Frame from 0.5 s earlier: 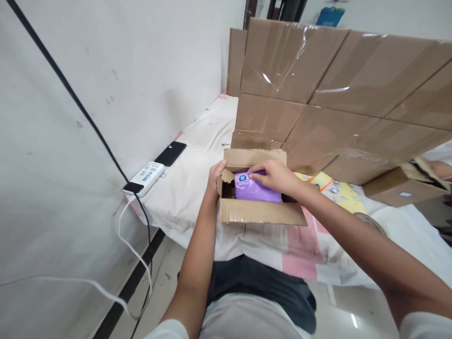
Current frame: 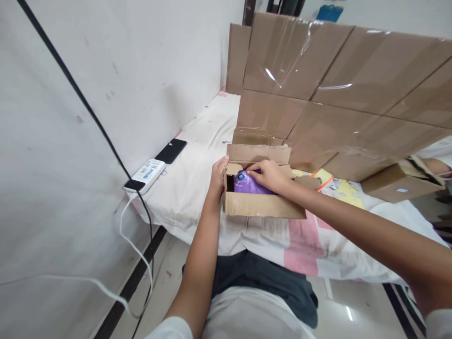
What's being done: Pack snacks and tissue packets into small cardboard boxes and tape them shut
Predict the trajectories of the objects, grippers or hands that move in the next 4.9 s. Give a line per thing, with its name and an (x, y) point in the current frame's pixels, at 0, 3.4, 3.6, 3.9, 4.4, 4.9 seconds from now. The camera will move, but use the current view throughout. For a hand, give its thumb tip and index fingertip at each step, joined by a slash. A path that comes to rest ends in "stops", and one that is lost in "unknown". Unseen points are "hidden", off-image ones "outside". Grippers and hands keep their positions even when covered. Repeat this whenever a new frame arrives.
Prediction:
small cardboard box: hidden hidden (254, 186) (257, 187) (272, 194) (265, 191)
right hand: (247, 173)/(243, 174) (239, 178)/(255, 175) (311, 158)/(301, 160) (333, 167)/(324, 165) (329, 171)/(318, 171) (298, 175)/(295, 171)

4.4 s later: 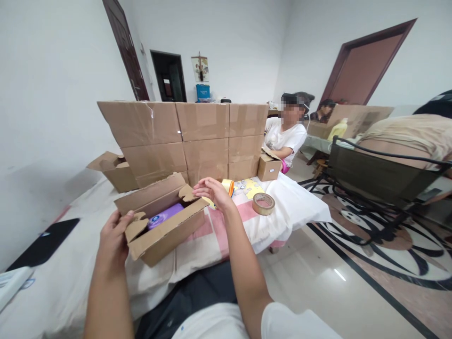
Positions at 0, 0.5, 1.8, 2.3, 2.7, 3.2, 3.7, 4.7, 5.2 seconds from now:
small cardboard box: (162, 221) (162, 222) (168, 224) (167, 224) (174, 224) (170, 222) (161, 227) stops
orange and blue tape dispenser: (228, 188) (228, 188) (228, 188) (228, 188) (221, 196) (231, 189) (221, 188) (222, 192) (226, 194)
right hand: (204, 180)/(202, 183) (195, 193)/(193, 191) (193, 197)/(190, 186) (212, 183)/(212, 179) (223, 188)/(227, 186) (234, 178)/(234, 179) (236, 174)/(227, 170) (243, 173)/(235, 177) (246, 173)/(238, 177)

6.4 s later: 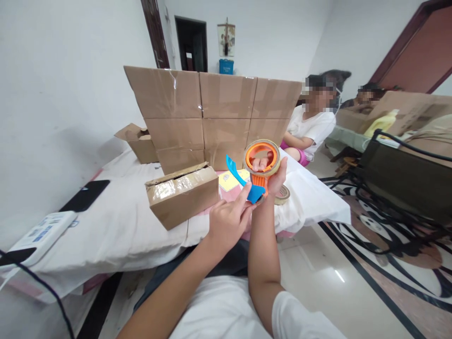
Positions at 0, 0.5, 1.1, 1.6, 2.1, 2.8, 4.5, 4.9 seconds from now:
orange and blue tape dispenser: (255, 171) (244, 174) (245, 173) (261, 171) (239, 189) (243, 184) stops
left hand: (250, 205)/(251, 184) (255, 205)/(253, 192) (236, 200)/(230, 179) (221, 189)/(216, 177) (211, 184)/(208, 187) (190, 181)/(188, 171) (191, 193)/(184, 176) (193, 193)/(188, 181)
right hand: (289, 155)/(264, 161) (269, 147)/(250, 163) (262, 147)/(250, 156) (280, 149)/(267, 155) (241, 171)/(243, 177) (199, 179)/(198, 185) (186, 174)/(188, 177) (185, 177)/(189, 179)

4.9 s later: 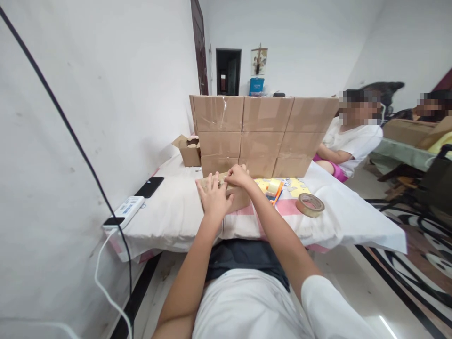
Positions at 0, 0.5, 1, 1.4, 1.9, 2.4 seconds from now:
small cardboard box: (226, 193) (229, 193) (233, 194) (258, 183) (338, 179) (313, 157)
left hand: (232, 194)/(228, 183) (230, 193)/(232, 186) (228, 194)/(226, 177) (233, 189)/(224, 172) (232, 186)/(229, 178) (196, 169)/(191, 165)
right hand: (225, 180)/(228, 181) (227, 182)/(231, 178) (245, 198)/(245, 174) (271, 194)/(280, 181) (338, 181)/(360, 180) (302, 148)/(317, 140)

